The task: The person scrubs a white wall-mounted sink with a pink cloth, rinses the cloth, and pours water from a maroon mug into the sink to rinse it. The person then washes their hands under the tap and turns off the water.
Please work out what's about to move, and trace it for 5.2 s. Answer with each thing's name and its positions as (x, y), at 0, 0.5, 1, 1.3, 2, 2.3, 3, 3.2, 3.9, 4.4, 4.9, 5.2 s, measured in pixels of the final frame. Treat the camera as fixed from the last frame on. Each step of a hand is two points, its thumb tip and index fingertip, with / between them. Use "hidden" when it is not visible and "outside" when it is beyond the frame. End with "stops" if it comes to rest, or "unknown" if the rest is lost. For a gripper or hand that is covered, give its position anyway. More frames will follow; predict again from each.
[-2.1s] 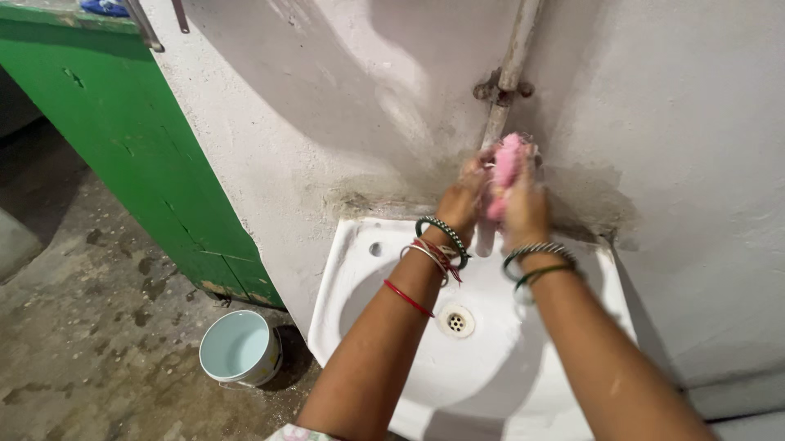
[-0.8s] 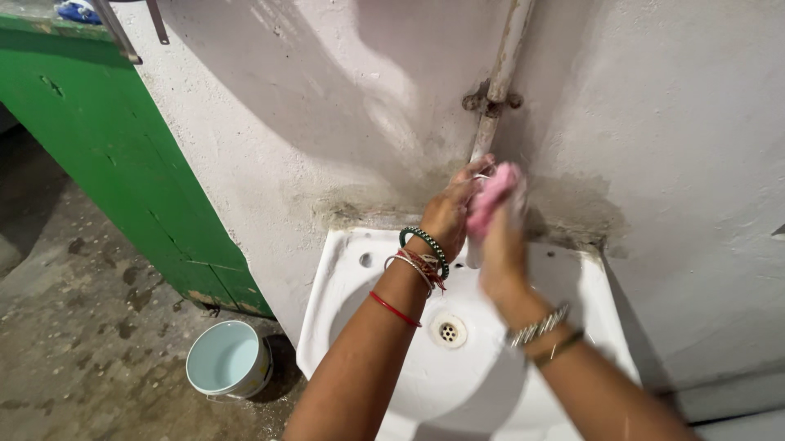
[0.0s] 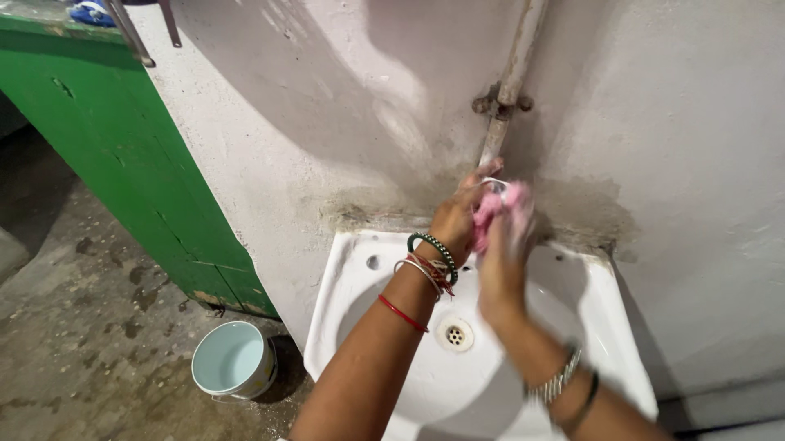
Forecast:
pink and yellow scrubbing cloth: (498, 211) (494, 214) (490, 259) (488, 271) (427, 295) (474, 205) (467, 193) (480, 214) (469, 207) (473, 198) (471, 188) (475, 195)
left hand: (487, 183)/(501, 162) (489, 188)/(506, 168) (496, 192)/(512, 181) (490, 192)/(504, 188) (404, 283)/(413, 271) (467, 198)/(454, 197) (465, 176)/(475, 170) (497, 207)/(476, 178) (484, 207)/(469, 177) (460, 195)/(462, 179) (463, 186)/(465, 174) (461, 177)/(474, 168)
right hand: (506, 217)/(510, 203) (517, 195)/(515, 180) (485, 247)/(524, 205) (473, 267)/(494, 231) (515, 288)/(500, 266) (535, 189)/(500, 172) (545, 203)/(499, 180) (549, 201)/(501, 179) (530, 207)/(473, 192) (528, 219)/(471, 205) (530, 217)/(477, 202) (535, 217)/(479, 202)

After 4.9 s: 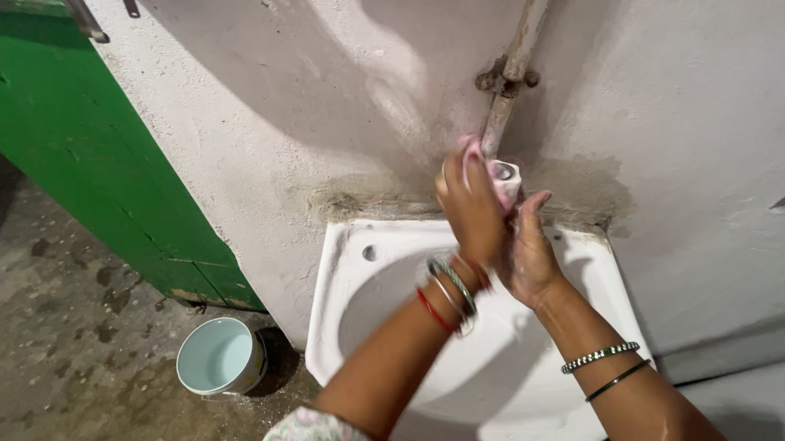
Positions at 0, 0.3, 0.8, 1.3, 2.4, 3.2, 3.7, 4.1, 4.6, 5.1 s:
pink and yellow scrubbing cloth: (478, 165) (482, 172) (494, 195) (499, 225) (494, 171) (512, 227) (403, 210) (405, 215) (344, 280) (400, 222)
left hand: (473, 164)/(470, 150) (469, 154)/(480, 143) (503, 184)/(482, 147) (509, 224)/(483, 195) (467, 209)/(450, 190) (472, 283)/(466, 225) (434, 259)/(408, 204) (400, 254)/(407, 213) (382, 328)/(344, 269) (425, 269)/(395, 217)
right hand: (549, 194)/(484, 180) (553, 194)/(486, 179) (552, 189)/(476, 185) (559, 216)/(502, 213) (510, 152)/(503, 139) (491, 246)/(490, 211) (418, 235)/(404, 207) (415, 252)/(406, 217) (359, 309)/(341, 290) (410, 259)/(397, 221)

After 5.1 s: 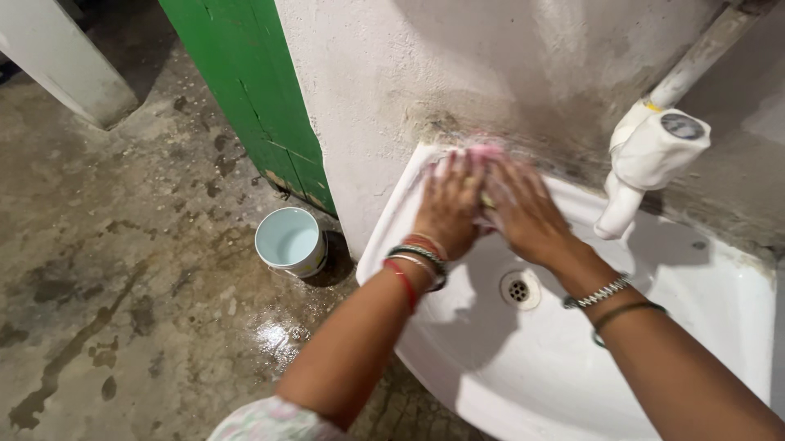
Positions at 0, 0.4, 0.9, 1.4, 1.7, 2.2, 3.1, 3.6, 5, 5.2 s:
pink and yellow scrubbing cloth: (486, 165) (506, 172) (532, 180) (507, 180) (551, 190) (476, 181) (449, 195) (515, 380) (504, 341) (504, 341)
left hand: (496, 227)/(482, 158) (571, 239)/(592, 191) (521, 218)/(530, 162) (497, 224)/(502, 168) (531, 222)/(544, 176) (476, 226)/(471, 169) (449, 232)/(439, 172) (527, 409)/(525, 392) outside outside
right hand: (483, 211)/(482, 164) (586, 243)/(607, 187) (535, 219)/(517, 188) (517, 220)/(494, 194) (561, 225)/(544, 191) (497, 222)/(473, 190) (460, 230)/(439, 186) (525, 404)/(501, 362) outside outside

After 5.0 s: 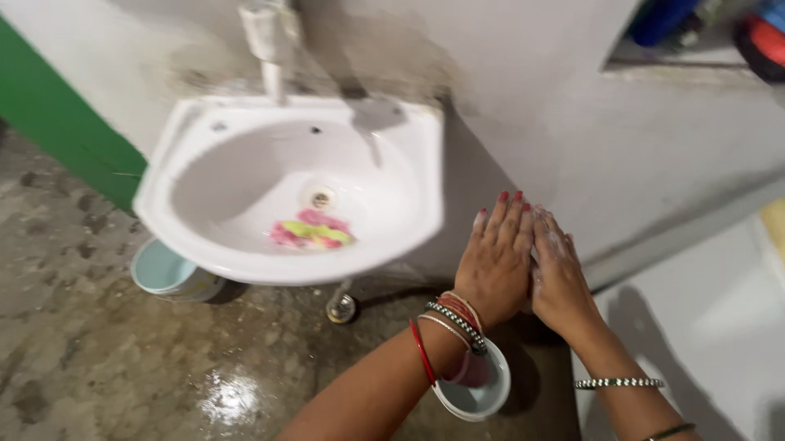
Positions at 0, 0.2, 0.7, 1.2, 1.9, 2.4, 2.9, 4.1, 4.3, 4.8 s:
maroon plastic mug: (473, 370) (473, 370) (473, 370) (473, 370) (497, 362) (495, 376) (527, 389) (481, 185) (402, 194) (354, 183)
left hand: (527, 256)/(528, 202) (563, 290)/(569, 241) (531, 353)/(529, 321) (489, 368)/(480, 344) (485, 357)/(480, 343) (477, 360)/(474, 337) (507, 352)/(499, 344) (439, 172)/(438, 186) (346, 166)/(348, 181) (279, 138)/(279, 158)
right hand: (534, 258)/(536, 209) (574, 288)/(581, 247) (541, 358)/(542, 346) (490, 373)/(500, 350) (504, 368)/(508, 350) (514, 378)/(518, 371) (547, 396)/(545, 388) (551, 136)/(533, 139) (444, 148)/(431, 153) (303, 153)/(293, 139)

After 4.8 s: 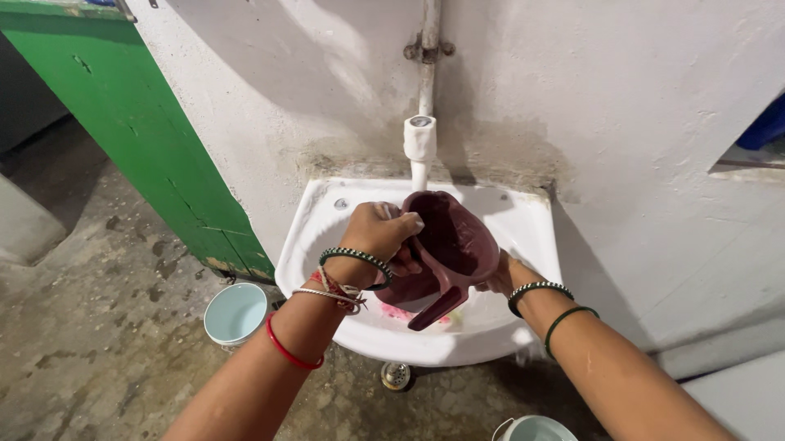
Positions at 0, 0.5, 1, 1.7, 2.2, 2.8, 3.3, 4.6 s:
pink and yellow scrubbing cloth: (411, 315) (411, 315) (411, 315) (411, 315) (424, 299) (436, 260) (460, 240) (452, 229)
maroon plastic mug: (442, 251) (460, 249) (496, 233) (521, 240) (504, 245) (545, 225) (553, 181) (536, 181)
left hand: (418, 220)/(414, 237) (429, 229)/(426, 243) (465, 227)/(478, 244) (476, 246)/(471, 255) (457, 278)/(464, 263) (457, 249)/(464, 237) (478, 228)/(471, 226) (447, 227)/(457, 216)
right hand: (429, 231)/(413, 217) (508, 232)/(492, 245) (535, 229)/(537, 238) (576, 202)/(586, 215) (561, 209)/(569, 224) (604, 187)/(613, 203) (617, 128)/(625, 148) (604, 162)/(596, 175)

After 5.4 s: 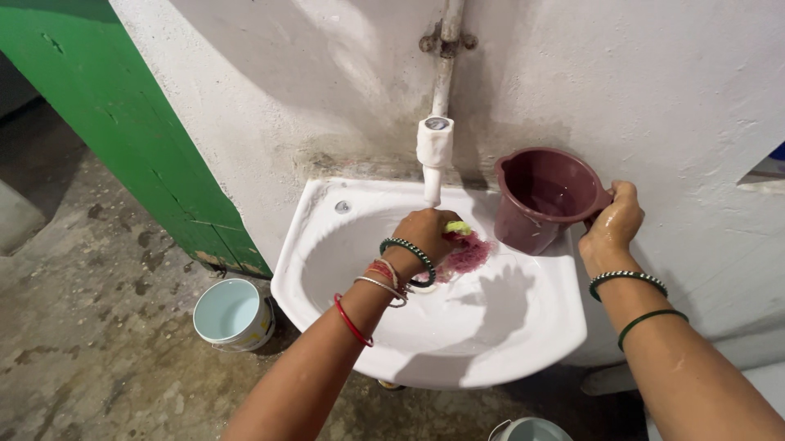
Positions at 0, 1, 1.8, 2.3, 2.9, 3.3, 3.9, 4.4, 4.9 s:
pink and yellow scrubbing cloth: (464, 249) (486, 254) (494, 274) (507, 274) (686, 319) outside outside outside outside
left hand: (460, 240)/(462, 227) (482, 250)/(480, 231) (490, 263)/(497, 240) (490, 288)/(468, 263) (601, 316)/(577, 274) (727, 319)/(692, 280) outside outside outside
right hand: (621, 179)/(611, 190) (601, 183)/(615, 183) (494, 296)/(495, 258) (506, 285)/(510, 273) (671, 316)/(661, 285) (778, 318)/(769, 298) outside outside outside

